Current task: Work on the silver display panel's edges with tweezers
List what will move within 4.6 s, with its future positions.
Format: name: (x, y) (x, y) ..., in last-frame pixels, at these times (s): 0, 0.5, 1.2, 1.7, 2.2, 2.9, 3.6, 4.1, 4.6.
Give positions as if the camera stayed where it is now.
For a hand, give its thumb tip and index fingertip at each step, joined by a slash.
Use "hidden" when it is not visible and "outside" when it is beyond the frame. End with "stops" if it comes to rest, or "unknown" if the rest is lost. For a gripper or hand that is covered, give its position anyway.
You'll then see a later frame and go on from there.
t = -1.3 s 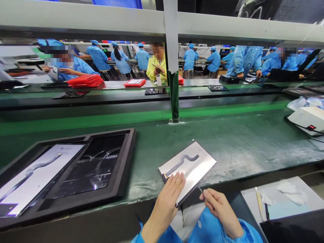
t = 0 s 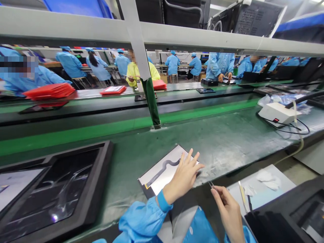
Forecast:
metal tweezers: (214, 188) (193, 201) (191, 203) (188, 206) (187, 205) (185, 203) (185, 204) stops
left hand: (197, 171)/(203, 171) (166, 219)/(168, 195) (165, 205)/(170, 193) (161, 209)/(173, 196) stops
right hand: (212, 190)/(211, 191) (193, 205)/(190, 203) (189, 206)/(185, 201) (189, 207)/(185, 207) (188, 206)/(185, 207) (184, 200)/(189, 212) (183, 201)/(187, 212) (183, 202)/(188, 213) (182, 204)/(188, 214)

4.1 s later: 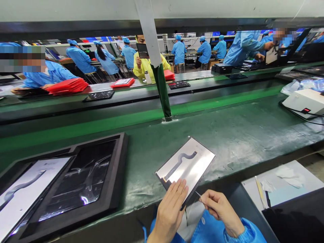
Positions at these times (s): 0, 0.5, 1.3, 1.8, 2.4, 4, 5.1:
metal tweezers: (201, 196) (201, 198) (201, 202) (201, 204) (203, 209) hidden hidden
right hand: (200, 194)/(204, 204) (199, 196)/(204, 205) (200, 200)/(206, 209) (201, 202)/(206, 211) (203, 208)/(209, 216) unknown

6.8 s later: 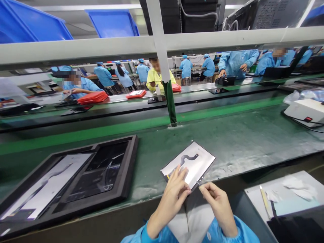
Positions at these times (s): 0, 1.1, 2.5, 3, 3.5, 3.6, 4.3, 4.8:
metal tweezers: (200, 188) (195, 199) (196, 198) (198, 202) stops
left hand: (186, 188)/(189, 193) (192, 187)/(196, 191) (191, 186)/(195, 190) (191, 190)/(195, 194) (187, 205)/(185, 186) (183, 205)/(184, 187) (175, 198)/(185, 187) (176, 198)/(185, 187)
right hand: (200, 187)/(201, 195) (197, 195)/(193, 205) (198, 195)/(195, 208) (198, 195)/(197, 204) (199, 195)/(196, 205) (199, 195)/(195, 206) (198, 196)/(195, 209) (199, 196)/(196, 208)

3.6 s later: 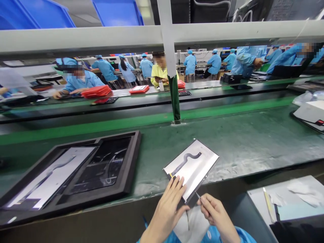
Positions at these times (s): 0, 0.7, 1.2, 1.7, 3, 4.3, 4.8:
metal tweezers: (199, 198) (200, 199) (201, 199) (203, 198) (209, 196) (217, 193) (220, 193)
left hand: (185, 203)/(187, 186) (177, 196)/(188, 186) stops
right hand: (202, 195)/(197, 205) (201, 196)/(196, 208) (202, 196)/(198, 207) (204, 195)/(199, 208) (211, 193)/(206, 206) (218, 190)/(213, 201) (221, 188)/(215, 200)

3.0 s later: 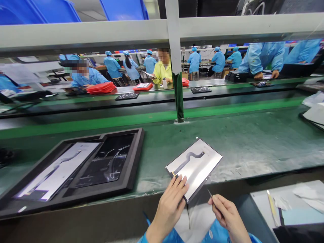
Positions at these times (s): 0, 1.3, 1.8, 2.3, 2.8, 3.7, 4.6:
metal tweezers: (212, 196) (220, 194) (223, 194) (226, 193) (229, 191) (236, 185) (244, 180)
left hand: (180, 194)/(190, 186) (180, 194)/(190, 186) (180, 194)/(189, 186) (180, 194)/(189, 186) (180, 194)/(189, 186) (178, 195)/(189, 186) (226, 161)/(226, 165)
right hand: (214, 194)/(208, 206) (221, 191)/(215, 202) (224, 189)/(218, 200) (227, 189)/(221, 198) (230, 188)/(223, 197) (237, 187)/(230, 190) (243, 182)/(238, 180)

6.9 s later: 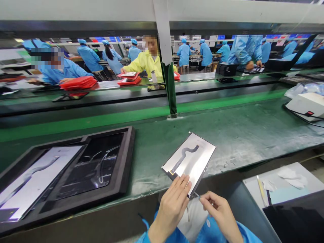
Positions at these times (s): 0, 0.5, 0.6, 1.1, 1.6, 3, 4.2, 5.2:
metal tweezers: (201, 198) (200, 199) (200, 199) (201, 200) (204, 203) (212, 204) (220, 203) (234, 199)
right hand: (200, 197)/(202, 207) (199, 197)/(201, 208) (199, 197)/(201, 207) (201, 199)/(202, 210) (202, 200)/(204, 210) (212, 202)/(217, 215) (220, 202)/(226, 217) (234, 198)/(236, 213)

